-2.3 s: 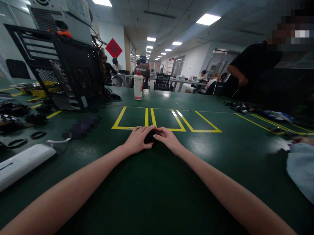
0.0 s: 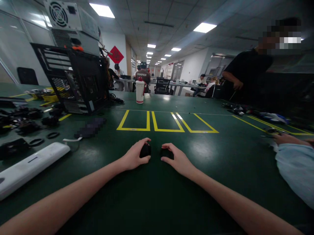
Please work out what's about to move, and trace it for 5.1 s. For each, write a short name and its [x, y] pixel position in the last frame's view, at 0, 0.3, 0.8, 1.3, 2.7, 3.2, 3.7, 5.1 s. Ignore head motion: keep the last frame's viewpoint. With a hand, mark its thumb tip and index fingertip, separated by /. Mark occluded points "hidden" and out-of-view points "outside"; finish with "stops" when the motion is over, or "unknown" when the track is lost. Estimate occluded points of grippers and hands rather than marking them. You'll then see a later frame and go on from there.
black computer mouse: [145, 151] [135, 198] [113, 224] [112, 219] [47, 215] [37, 214] [72, 202] [154, 134]
left hand: [149, 158]/[151, 141] [135, 212]/[145, 175] outside/[123, 202] [115, 233]/[126, 208] [52, 216]/[64, 194] [44, 213]/[53, 192] [77, 205]/[87, 184] [157, 141]/[157, 126]
right hand: [163, 159]/[162, 147] [150, 218]/[146, 185] outside/[119, 193] outside/[116, 201] outside/[113, 203] unknown

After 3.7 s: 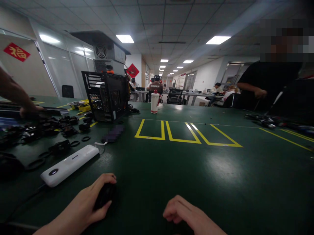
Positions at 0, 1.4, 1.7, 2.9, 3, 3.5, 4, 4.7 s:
black computer mouse: [105, 195] [170, 144] stops
left hand: [108, 199]/[115, 182] [173, 150]/[174, 136] stops
right hand: [172, 234]/[164, 217] [174, 144]/[172, 138] [174, 144]/[172, 139] [173, 145]/[172, 141] stops

